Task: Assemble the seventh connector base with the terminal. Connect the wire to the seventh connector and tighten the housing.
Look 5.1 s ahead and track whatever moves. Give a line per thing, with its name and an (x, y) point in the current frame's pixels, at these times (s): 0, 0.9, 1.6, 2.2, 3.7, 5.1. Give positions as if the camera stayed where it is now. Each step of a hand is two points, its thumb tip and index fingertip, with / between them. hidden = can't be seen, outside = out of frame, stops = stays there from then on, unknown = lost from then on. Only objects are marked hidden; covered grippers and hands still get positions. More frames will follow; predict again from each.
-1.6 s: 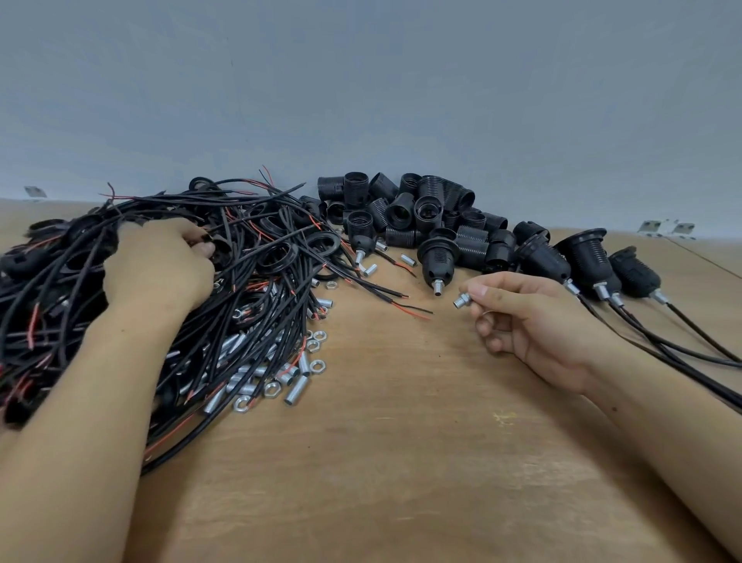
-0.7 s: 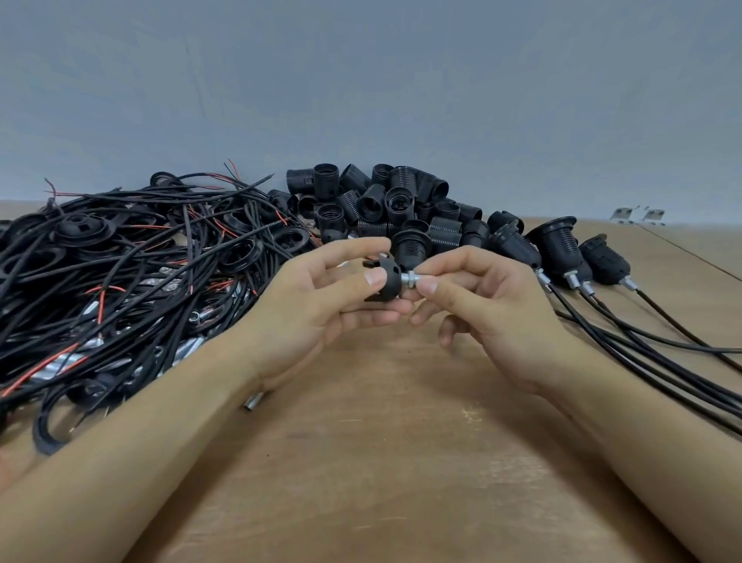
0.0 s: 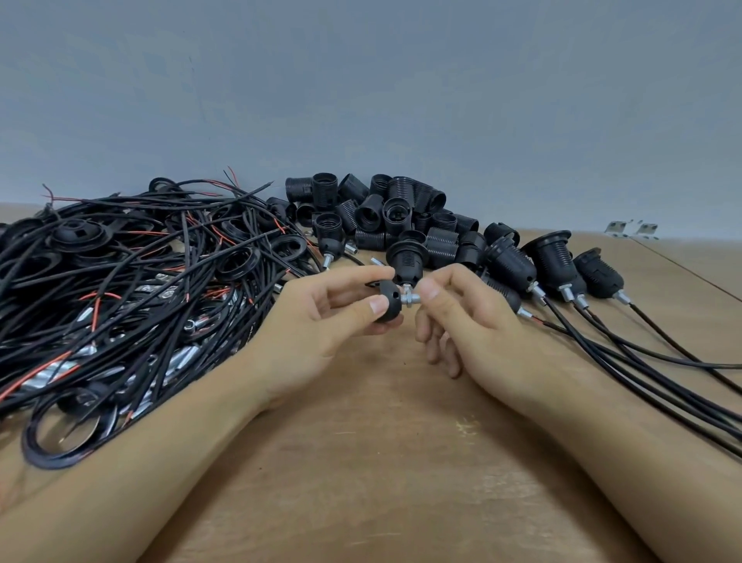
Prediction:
threaded metal tube with nut: (409, 298) (414, 306) (413, 306) hidden hidden (488, 257)
black domed socket cap: (387, 300) (388, 305) (391, 306) (393, 310) (469, 275) (467, 257)
black cable with red and black leads: hidden hidden hidden hidden (390, 262) (375, 247)
left hand: (382, 305)/(394, 274) (383, 307)/(396, 281) (385, 308)/(398, 282) (387, 314)/(401, 287) (320, 260)/(332, 227) (302, 252)/(308, 247)
right hand: (421, 280)/(418, 310) (413, 290)/(417, 326) (421, 275)/(415, 332) (410, 291)/(419, 336) (480, 269)/(485, 310) (490, 262)/(477, 263)

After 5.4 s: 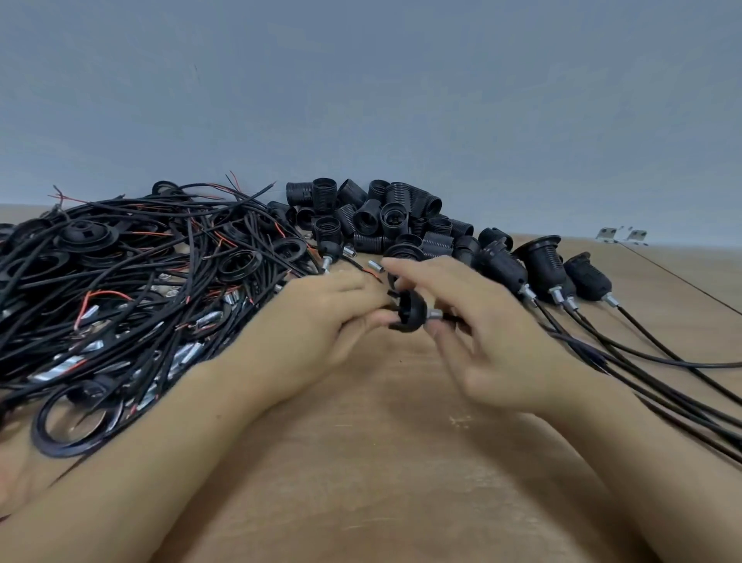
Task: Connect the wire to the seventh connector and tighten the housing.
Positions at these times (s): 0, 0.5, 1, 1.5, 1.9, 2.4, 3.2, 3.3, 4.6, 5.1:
black domed socket cap: (410, 311) (442, 330) (453, 349) (454, 344) (455, 340) (448, 336) (446, 351) (446, 352) hidden hidden
black cable with red and black leads: (454, 319) (391, 315) (418, 288) (450, 260) (423, 275) (427, 275) (429, 287) (430, 287) (428, 298) (451, 315)
black threaded socket body: hidden hidden hidden (403, 179) (352, 292) (368, 300) (377, 302) (380, 303) (378, 309) (374, 305)
left hand: (392, 306)/(391, 301) (399, 320)/(384, 318) (378, 217)/(369, 199) (401, 172)/(394, 180) (355, 257)/(364, 275) (373, 261)/(379, 289) (377, 256)/(381, 298) (378, 253)/(385, 297) (379, 266)/(389, 302) (376, 267)/(391, 299)
right hand: (421, 327)/(387, 270) (395, 324)/(398, 331) (430, 302)/(421, 296) (456, 264)/(449, 278) (423, 279)/(424, 290) (413, 285)/(410, 286) (409, 291)/(409, 305) (411, 290)/(411, 305) (396, 303)/(401, 312) (406, 289)/(397, 311)

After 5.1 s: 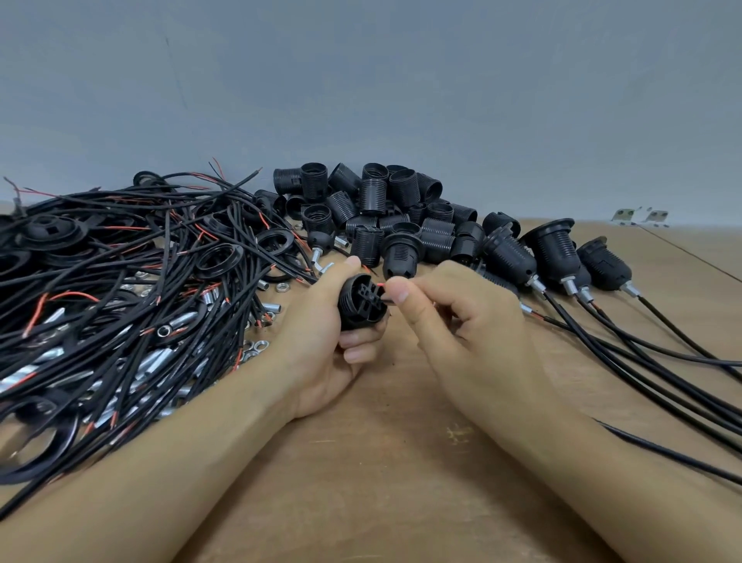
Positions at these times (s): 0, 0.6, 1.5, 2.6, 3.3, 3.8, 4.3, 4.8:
threaded metal tube with nut: hidden hidden hidden hidden (453, 307) (437, 317) (437, 318) (432, 327)
black domed socket cap: hidden hidden hidden (412, 335) (429, 299) (413, 305) (413, 313) (409, 323)
black cable with red and black leads: (446, 313) (445, 321) (434, 328) (491, 392) (474, 314) (456, 325) (453, 324) (477, 357)
black threaded socket body: (362, 302) (369, 305) (369, 311) (361, 297) (359, 293) (373, 306) (374, 313) (380, 322)
left hand: (363, 259)/(380, 295) (368, 261)/(382, 282) (359, 272)/(375, 297) (345, 250)/(347, 288) (351, 239)/(350, 280) (369, 244)/(370, 286) (379, 254)/(374, 299) (363, 245)/(380, 300)
right hand: (394, 285)/(386, 310) (395, 295)/(392, 300) (382, 299)/(385, 303) (405, 356)/(385, 315) (409, 329)/(401, 277) (388, 343)/(389, 283) (396, 346)/(383, 291) (391, 353)/(376, 299)

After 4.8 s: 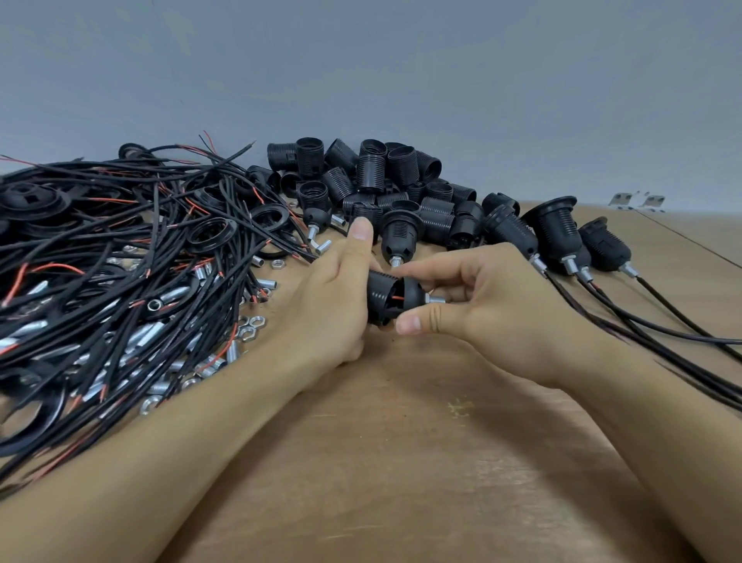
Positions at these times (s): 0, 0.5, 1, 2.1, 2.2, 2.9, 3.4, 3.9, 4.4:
threaded metal tube with nut: (435, 301) hidden hidden hidden hidden hidden hidden (468, 271) (470, 270)
black domed socket cap: (412, 296) (420, 293) (397, 312) (411, 307) (420, 293) (436, 269) (441, 266) (442, 260) (441, 268)
black cable with red and black leads: (482, 330) (509, 367) (493, 379) (477, 361) (496, 365) (505, 356) (509, 356) (485, 276) (491, 279)
black threaded socket body: (380, 297) (392, 292) (352, 309) (375, 300) (383, 285) (402, 255) (402, 248) (405, 246) (402, 260)
black plastic shade ring: (210, 233) (210, 233) (210, 233) (210, 233) (210, 233) (341, 193) (358, 211) (371, 229) (381, 264)
left hand: (365, 217)/(380, 277) (384, 233)/(380, 281) (308, 193)/(373, 293) (356, 230)/(353, 261) (327, 239)/(324, 250) (352, 228)/(341, 213) (344, 205)/(337, 211) (381, 235)/(372, 217) (371, 232)/(402, 233)
right hand: (392, 327)/(378, 272) (411, 317)/(398, 314) (388, 330)/(376, 339) (384, 321)/(373, 309) (394, 303)/(385, 300) (415, 272)/(398, 261) (417, 268)/(402, 248) (404, 278)/(424, 237) (411, 287)/(416, 239)

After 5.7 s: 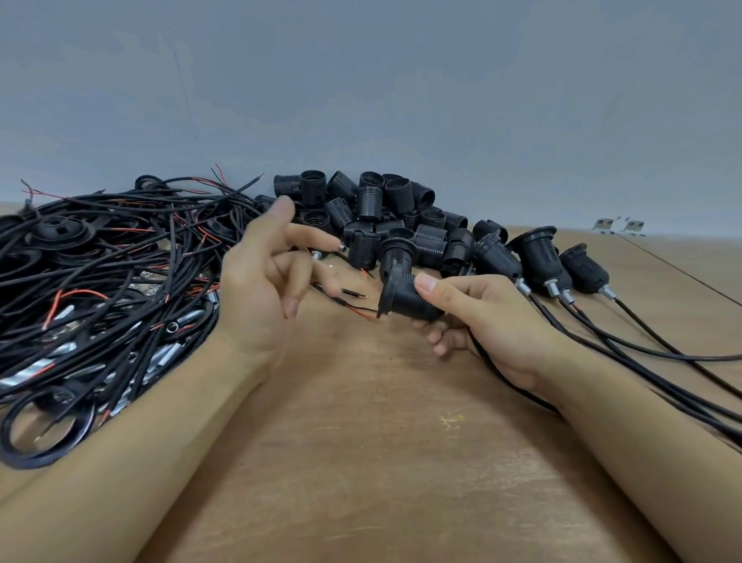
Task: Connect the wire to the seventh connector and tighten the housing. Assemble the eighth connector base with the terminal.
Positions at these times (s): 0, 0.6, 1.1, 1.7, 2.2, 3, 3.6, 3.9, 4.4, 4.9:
black domed socket cap: (431, 302) (429, 303) (536, 249) hidden hidden (506, 262) stops
black cable with red and black leads: (504, 381) (502, 381) (693, 358) hidden hidden (563, 333) stops
black threaded socket body: (403, 296) (401, 296) (516, 228) (492, 241) stops
black plastic shade ring: (386, 291) (384, 291) (510, 217) hidden hidden (489, 236) stops
threaded metal tube: hidden hidden hidden hidden hidden hidden (344, 254) (389, 287) (401, 288) (400, 289)
left hand: (291, 206)/(338, 247) (353, 253)/(384, 245) (355, 269)/(364, 261) (257, 263)/(258, 268) (293, 282)/(292, 287) (269, 284)/(278, 295) (286, 288)/(298, 290) (299, 273)/(308, 272) (379, 286)/(386, 273) (383, 289)/(395, 285)
right hand: (417, 278)/(403, 309) (416, 278)/(400, 309) (517, 238)/(534, 232) (447, 259)/(438, 240) (440, 264)/(430, 253) (374, 298)/(366, 296) (346, 252)/(341, 252) (394, 288)/(383, 278) (413, 290)/(410, 286) (404, 295)/(399, 286)

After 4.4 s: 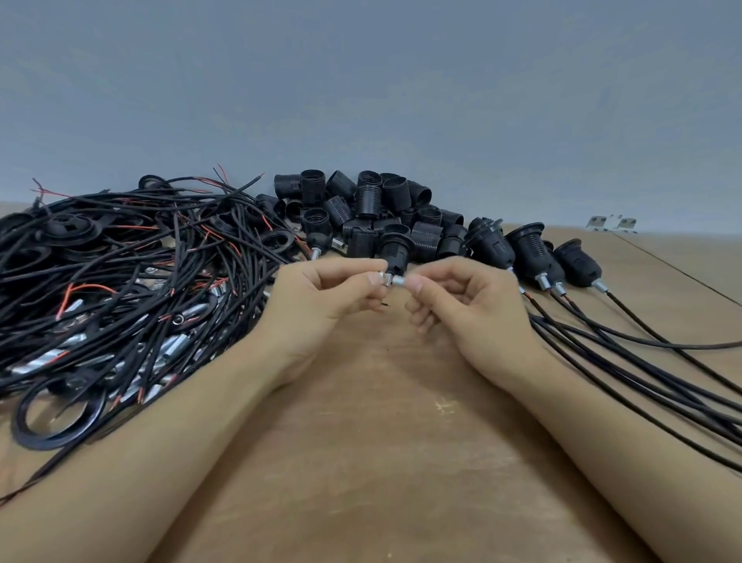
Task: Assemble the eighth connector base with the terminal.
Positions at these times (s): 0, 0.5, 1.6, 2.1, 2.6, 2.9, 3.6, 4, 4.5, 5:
threaded metal tube: (398, 281) (396, 281) (396, 277) (402, 273) (402, 275) (402, 276) (397, 279) (411, 270) stops
metal hex nut: (386, 279) (388, 282) (390, 277) (401, 273) (407, 275) (408, 274) (405, 279) (417, 270) stops
left hand: (376, 279)/(383, 267) (381, 282)/(392, 279) (357, 294)/(384, 256) (343, 279)/(366, 233) (361, 279)/(389, 247) (360, 275)/(392, 249) (358, 297)/(376, 287) (379, 281)/(380, 273) (305, 216)/(294, 219) (349, 213)/(339, 198)
right hand: (409, 282)/(406, 278) (400, 288)/(396, 279) (402, 278)/(399, 273) (412, 269)/(405, 272) (416, 266)/(410, 279) (418, 263)/(417, 282) (409, 280)/(406, 281) (420, 278)/(417, 265) (418, 280)/(416, 269) (420, 281)/(415, 275)

